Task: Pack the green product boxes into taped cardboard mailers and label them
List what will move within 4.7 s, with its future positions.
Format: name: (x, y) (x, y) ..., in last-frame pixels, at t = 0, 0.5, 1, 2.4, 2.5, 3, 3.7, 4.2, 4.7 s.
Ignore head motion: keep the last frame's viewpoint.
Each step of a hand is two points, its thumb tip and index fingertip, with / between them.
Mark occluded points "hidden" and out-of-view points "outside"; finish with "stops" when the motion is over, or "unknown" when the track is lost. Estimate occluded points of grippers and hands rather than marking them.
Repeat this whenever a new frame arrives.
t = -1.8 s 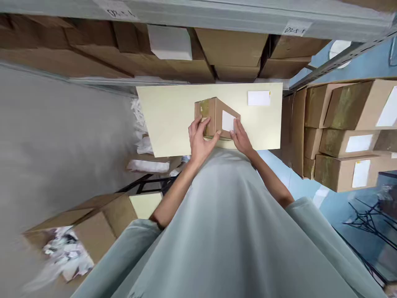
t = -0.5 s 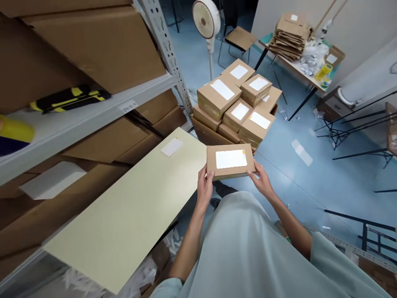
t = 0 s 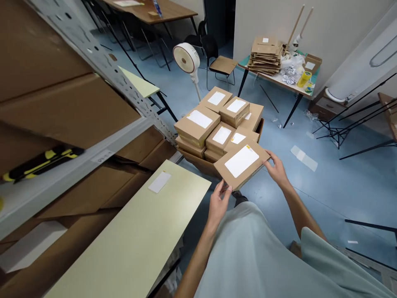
sealed cardboard mailer with white label: (242, 163) (260, 109) (249, 112) (249, 112) (249, 112) hidden hidden hidden hidden
left hand: (231, 186)/(228, 177) (258, 122)/(257, 120) (244, 125)/(240, 125) outside outside unknown
right hand: (263, 159)/(261, 150) (275, 103)/(273, 97) (259, 105)/(261, 102) outside outside unknown

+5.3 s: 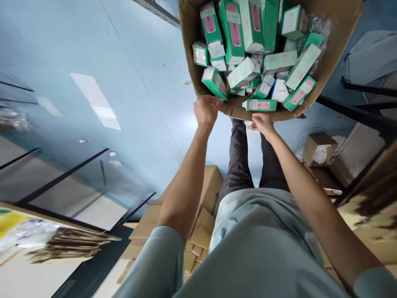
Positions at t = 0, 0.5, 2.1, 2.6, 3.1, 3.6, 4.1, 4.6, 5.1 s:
green product box with pink picture: (215, 83) (214, 83) (286, 262) (274, 263) (277, 278) (262, 273) (262, 276) (260, 276) (263, 279)
left hand: (223, 97)/(219, 102) (216, 81)/(209, 73) unknown
right hand: (250, 117)/(251, 116) (226, 101)/(228, 99) outside outside outside outside/(261, 297) outside/(258, 297) outside outside

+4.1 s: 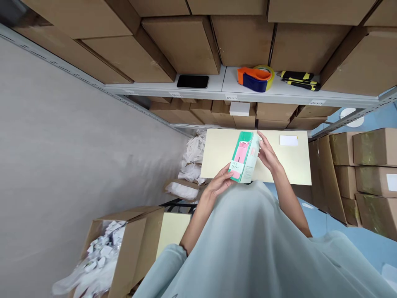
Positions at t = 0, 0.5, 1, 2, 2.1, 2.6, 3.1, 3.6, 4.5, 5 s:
green product box with pink picture: (245, 156) (247, 161) (243, 163) (245, 166) (247, 166) (244, 166) (241, 167) (235, 167) (237, 159) (235, 165)
left hand: (235, 173)/(239, 164) (241, 176)/(238, 161) (232, 178)/(238, 169) (232, 181)/(240, 171) (234, 180)/(239, 169) (236, 185)/(234, 169) (230, 185)/(232, 174) (229, 186)/(229, 175) (220, 169)/(226, 168) unknown
right hand: (258, 141)/(254, 133) (249, 144)/(250, 142) (256, 148)/(250, 137) (254, 153)/(251, 142) (252, 153)/(251, 144) (249, 154)/(250, 141) (241, 158)/(243, 146) (241, 157)/(243, 143) (232, 171)/(239, 156) (234, 176)/(238, 165)

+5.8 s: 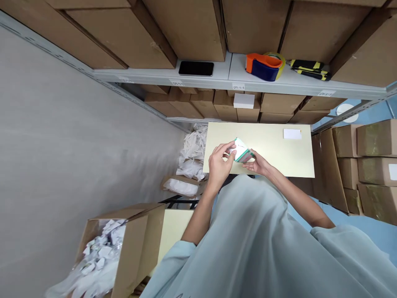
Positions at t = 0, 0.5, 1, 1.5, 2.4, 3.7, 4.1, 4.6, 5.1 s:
green product box with pink picture: (241, 151) (222, 141) (213, 134) stops
foldable cardboard mailer with old tape and label: hidden hidden hidden outside outside outside outside (207, 158) (249, 148)
left hand: (233, 151)/(236, 143) (216, 151)/(218, 153) (211, 145)/(212, 147) (191, 158)/(193, 158) outside unknown
right hand: (250, 149)/(245, 157) (221, 133)/(228, 129) (208, 128)/(213, 121) (193, 154)/(198, 147) outside/(168, 287) outside outside (237, 162)/(239, 154) (271, 160)/(274, 157)

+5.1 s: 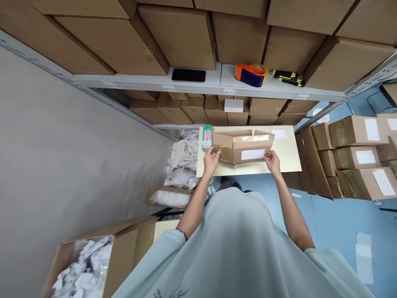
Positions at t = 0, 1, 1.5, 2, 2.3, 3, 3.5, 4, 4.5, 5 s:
foldable cardboard mailer with old tape and label: (242, 147) (236, 131) (240, 132) (243, 135) (244, 137) (249, 137) (244, 139) (242, 138) (242, 147) (240, 143)
left hand: (221, 152)/(217, 148) (234, 134)/(229, 134) unknown
right hand: (263, 156)/(265, 153) (254, 127)/(260, 129) (253, 130)/(257, 130) (258, 135)/(259, 135) (257, 141)/(257, 143) (270, 132)/(263, 136) (260, 132)/(257, 137) (260, 139)/(265, 145) (253, 139)/(259, 135) (252, 129)/(254, 133)

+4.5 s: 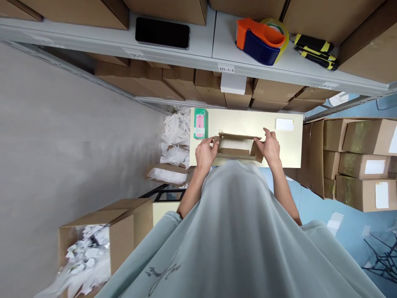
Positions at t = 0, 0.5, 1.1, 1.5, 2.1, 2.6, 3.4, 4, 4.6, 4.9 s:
foldable cardboard mailer with old tape and label: (239, 147) (237, 142) (239, 135) (237, 128) (237, 146) (238, 144) (242, 138) (214, 159) stops
orange and blue tape dispenser: (261, 41) (261, 41) (261, 41) (261, 41) (261, 41) (261, 41) (261, 41) (255, 35) (248, 96) (237, 125)
left hand: (217, 142)/(216, 139) (220, 151)/(219, 147) (225, 145)/(223, 134) (229, 144)/(227, 134) (224, 151)/(223, 133) (223, 144)/(225, 139) (224, 137)/(226, 136) (247, 58)/(252, 48) (236, 118)/(234, 113) (229, 143)/(230, 138)
right hand: (254, 137)/(262, 131) (254, 125)/(256, 129) (262, 129)/(262, 130) (247, 145)/(249, 140) (252, 150)/(255, 138) (255, 144)/(254, 143) (258, 141)/(256, 137) (259, 52)/(263, 36) (243, 108)/(244, 99) (229, 140)/(229, 129)

